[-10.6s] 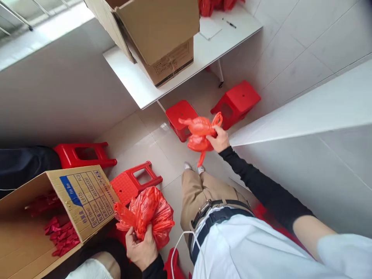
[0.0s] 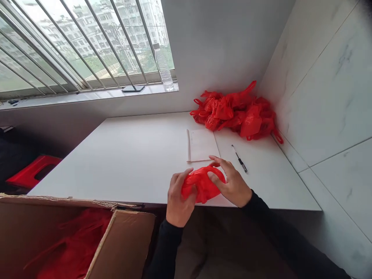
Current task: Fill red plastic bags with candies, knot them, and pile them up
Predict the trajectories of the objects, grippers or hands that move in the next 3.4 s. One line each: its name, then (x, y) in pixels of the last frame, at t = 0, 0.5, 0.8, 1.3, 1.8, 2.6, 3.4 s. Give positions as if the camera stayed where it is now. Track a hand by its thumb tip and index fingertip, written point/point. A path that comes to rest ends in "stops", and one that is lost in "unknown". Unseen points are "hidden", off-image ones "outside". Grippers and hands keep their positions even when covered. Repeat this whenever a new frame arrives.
red plastic bag of candies: (203, 183) (187, 189) (186, 192) (178, 203) (183, 199) stops
left hand: (191, 183)/(192, 171) (176, 185)/(173, 178) (172, 190)/(170, 186) (170, 194)/(170, 192) (174, 193)/(170, 189) (164, 194)/(165, 197) (163, 204)/(169, 203)
right hand: (211, 173)/(209, 163) (215, 175)/(216, 166) (224, 186)/(223, 173) (204, 204)/(217, 219) (205, 199)/(194, 192) (208, 195)/(198, 187) (215, 192)/(212, 191)

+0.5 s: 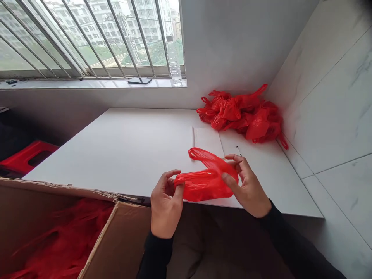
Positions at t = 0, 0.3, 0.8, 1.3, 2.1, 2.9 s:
red plastic bag of candies: (206, 181) (205, 184) (195, 195) (197, 192) (191, 191) (193, 191)
left hand: (183, 180)/(180, 173) (181, 184)/(177, 180) (178, 188)/(177, 186) (183, 187)/(177, 183) (171, 187)/(171, 191) (170, 198)/(176, 197)
right hand: (224, 172)/(224, 164) (236, 183)/(237, 170) (212, 201)/(223, 217) (210, 196)/(198, 189) (212, 193)/(201, 185) (220, 191)/(216, 190)

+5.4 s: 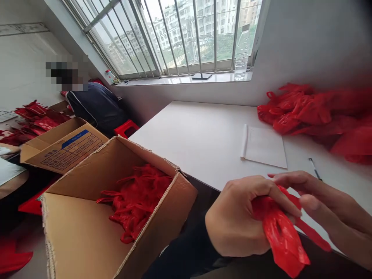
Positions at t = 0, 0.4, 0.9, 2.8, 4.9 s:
red plastic bag of candies: (279, 225) (268, 180) (256, 168) (132, 192) hidden
left hand: (310, 237)/(304, 229) (258, 163)/(274, 154) (230, 162)/(237, 146) (125, 160)/(138, 168) unknown
right hand: (298, 194)/(277, 185) (269, 160)/(254, 162) (294, 151)/(294, 156) unknown

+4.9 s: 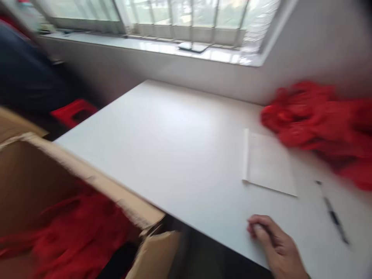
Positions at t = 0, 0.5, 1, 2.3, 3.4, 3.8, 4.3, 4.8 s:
red plastic bag of candies: hidden outside outside (333, 269) hidden outside outside outside
right hand: (255, 229)/(249, 225) (332, 150)/(323, 143) outside (368, 254)/(356, 224) outside outside (323, 256)/(315, 256) (312, 270)/(308, 267)

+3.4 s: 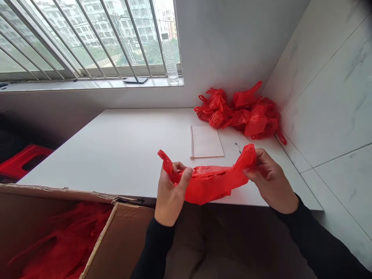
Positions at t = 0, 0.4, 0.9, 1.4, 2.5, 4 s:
red plastic bag of candies: (208, 183) (205, 187) (201, 183) (204, 186) (206, 182) (226, 178)
left hand: (186, 167)/(182, 173) (179, 189)/(174, 185) (183, 172)/(180, 163) (188, 165)/(186, 174) (183, 162)/(183, 169) (220, 161)/(221, 164)
right hand: (243, 165)/(243, 162) (226, 184)/(232, 197) (209, 178)/(218, 184) (219, 193)/(221, 194) (228, 177)/(218, 171) (224, 143)/(219, 141)

